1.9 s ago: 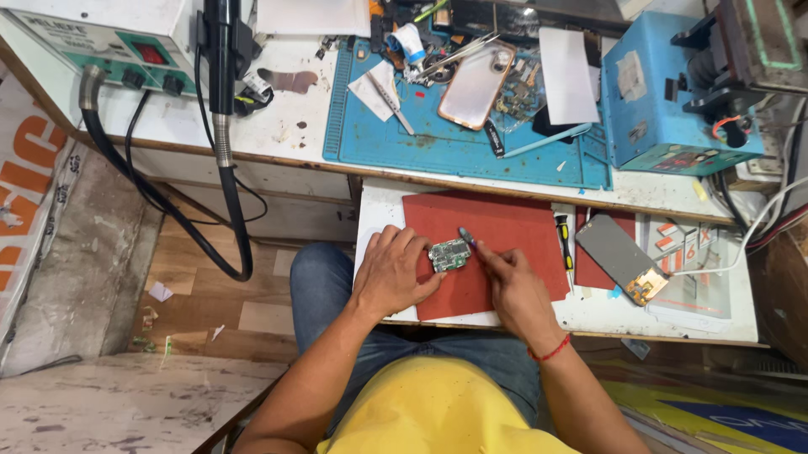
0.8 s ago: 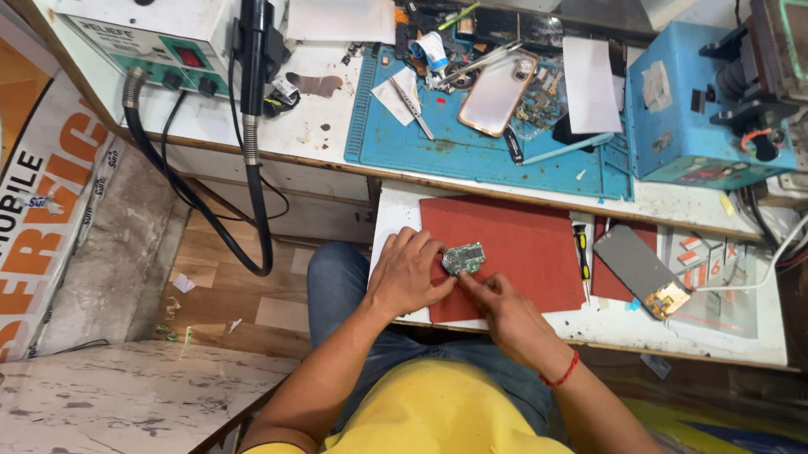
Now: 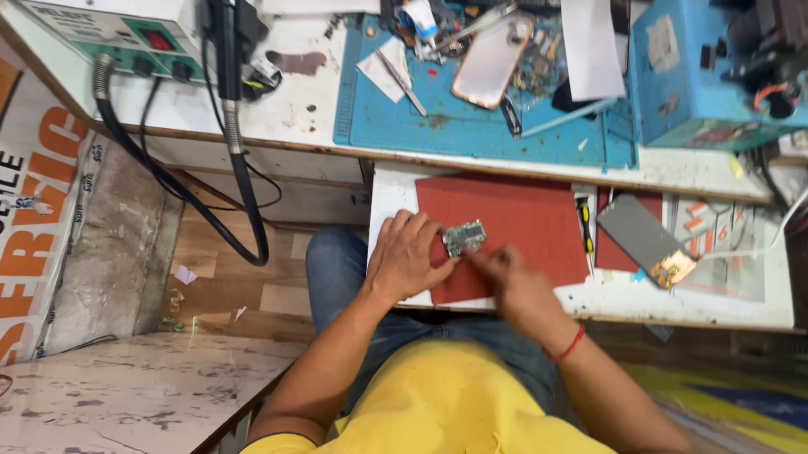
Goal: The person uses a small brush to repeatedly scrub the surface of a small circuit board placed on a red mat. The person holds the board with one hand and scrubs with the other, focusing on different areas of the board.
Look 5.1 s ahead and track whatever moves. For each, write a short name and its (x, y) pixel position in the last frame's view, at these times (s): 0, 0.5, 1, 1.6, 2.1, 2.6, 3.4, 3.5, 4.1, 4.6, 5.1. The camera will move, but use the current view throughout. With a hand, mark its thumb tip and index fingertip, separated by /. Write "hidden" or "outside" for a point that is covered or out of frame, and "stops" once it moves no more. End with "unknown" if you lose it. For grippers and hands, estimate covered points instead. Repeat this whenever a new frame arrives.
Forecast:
small grey brush: (462, 245) (468, 250) (473, 233) (473, 220) (482, 215) (483, 220) (461, 252) (458, 250) (476, 220) (492, 222) (477, 222)
right hand: (502, 279)/(469, 242) (505, 289)/(474, 255) (509, 278)/(479, 243) (499, 275)/(482, 235) (504, 263)/(490, 229) (512, 268)/(491, 231) (500, 281)/(470, 250) (496, 279)/(469, 246) (508, 269)/(489, 234) (514, 272)/(492, 239) (506, 271)/(480, 241)

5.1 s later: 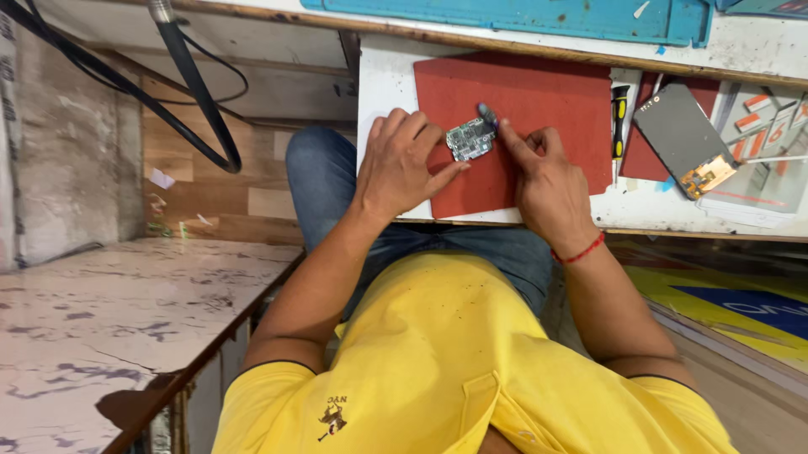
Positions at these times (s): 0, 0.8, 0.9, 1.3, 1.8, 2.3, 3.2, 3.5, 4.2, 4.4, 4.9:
small grey brush: (489, 117) (461, 153) (474, 141) (468, 152) (459, 131) (470, 155) (479, 141) (467, 155) (479, 146) (500, 126) (501, 129)
right hand: (519, 178)/(490, 142) (507, 185)/(479, 149) (507, 186)/(478, 148) (502, 189)/(482, 149) (500, 199)/(475, 154) (505, 192)/(483, 148) (515, 178)/(492, 141) (508, 186)/(480, 156) (519, 182)/(491, 144) (526, 179)/(503, 140) (528, 179)/(508, 138)

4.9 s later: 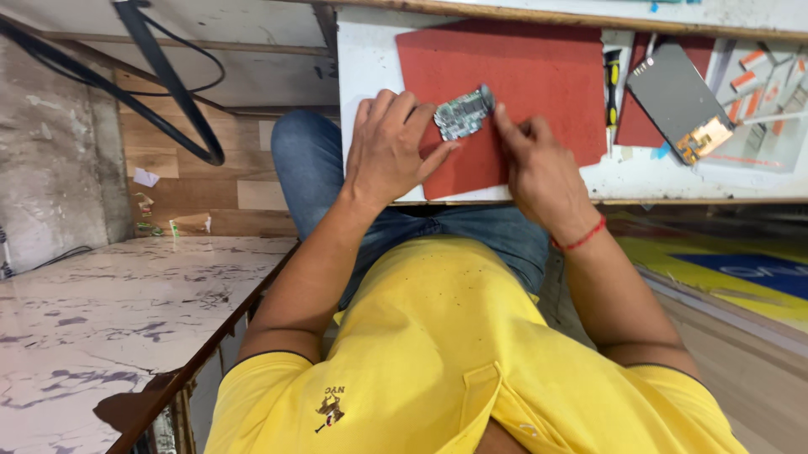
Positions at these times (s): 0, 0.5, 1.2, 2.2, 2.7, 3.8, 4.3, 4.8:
small green circuit board: (462, 115) (458, 115) (457, 109) (451, 111) stops
small grey brush: (489, 98) (480, 114) (492, 104) (470, 97) (466, 107) (462, 89) (458, 84) (466, 90)
right hand: (518, 151)/(496, 108) (515, 157)/(491, 116) (515, 153)/(499, 115) (506, 142)/(477, 104) (512, 152)/(481, 111) (493, 151)/(466, 112) stops

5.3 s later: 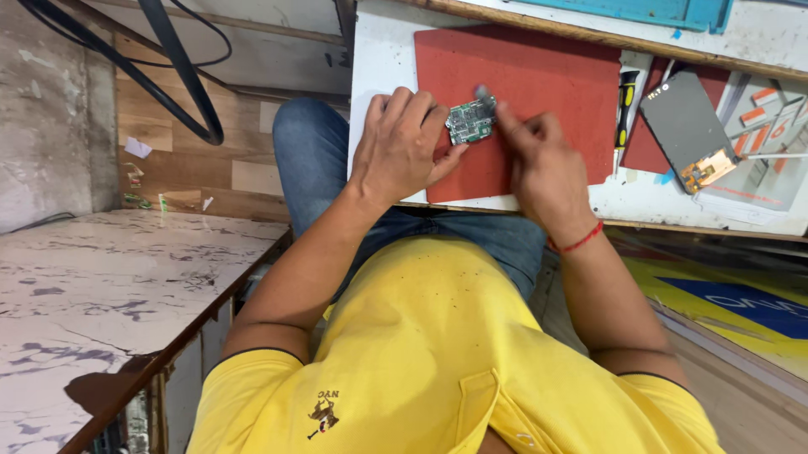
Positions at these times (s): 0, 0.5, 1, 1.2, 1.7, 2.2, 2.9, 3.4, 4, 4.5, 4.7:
small grey brush: (487, 100) (500, 98) (495, 96) (465, 134) (466, 124) (467, 125) (473, 126) (474, 122) (467, 123) (470, 123) (460, 108)
right hand: (516, 164)/(487, 125) (518, 172)/(496, 127) (515, 170)/(494, 127) (492, 174)/(470, 132) (509, 159)/(486, 117) (521, 159)/(486, 119) (517, 168)/(490, 124) (510, 168)/(484, 127) (507, 167)/(479, 125) stops

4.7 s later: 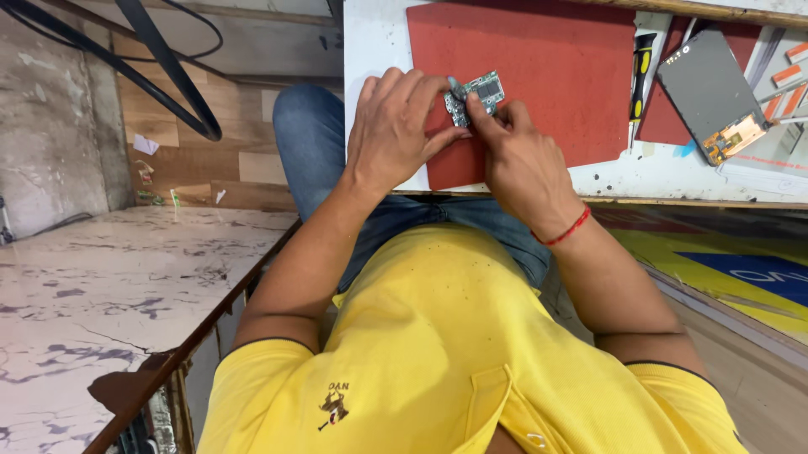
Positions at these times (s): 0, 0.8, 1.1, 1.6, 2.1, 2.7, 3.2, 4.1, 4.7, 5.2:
small grey brush: (458, 91) (487, 79) (470, 111) (462, 118) (460, 116) (495, 75) (494, 71) (460, 109) (493, 66) (494, 67)
right hand: (506, 152)/(477, 107) (516, 145)/(489, 98) (520, 148)/(488, 104) (517, 152)/(484, 111) (509, 153)/(478, 114) (526, 148)/(499, 99) (523, 139)/(502, 88) (501, 145)/(475, 106) (522, 128)/(505, 76) (520, 125)/(506, 83)

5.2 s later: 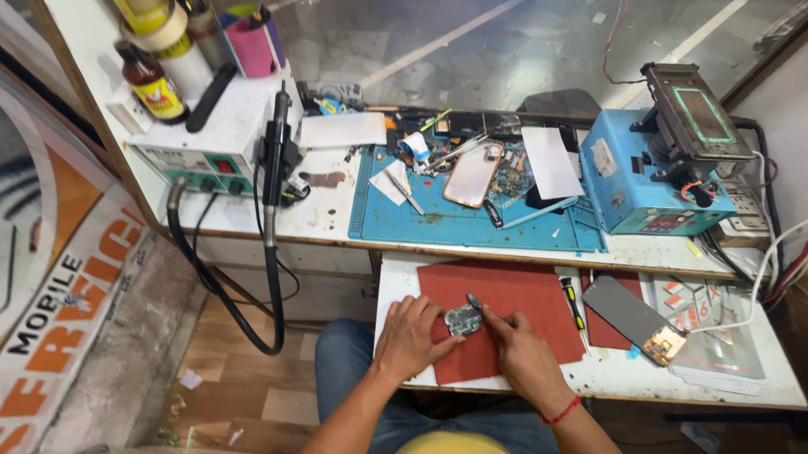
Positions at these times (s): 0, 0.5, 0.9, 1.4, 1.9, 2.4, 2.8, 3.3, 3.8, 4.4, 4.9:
small grey brush: (475, 303) (473, 303) (459, 327) (457, 321) (463, 328) (474, 319) (472, 328) (479, 322) (465, 336) (473, 311) (466, 315)
right hand: (499, 341)/(485, 313) (495, 342)/(481, 313) (495, 353)/(469, 327) (493, 350)/(467, 323) (501, 358)/(473, 331) (511, 357)/(483, 324) (516, 357)/(485, 331) (520, 345)/(491, 325) (507, 368)/(476, 338) (506, 345)/(480, 315) (498, 360)/(476, 327)

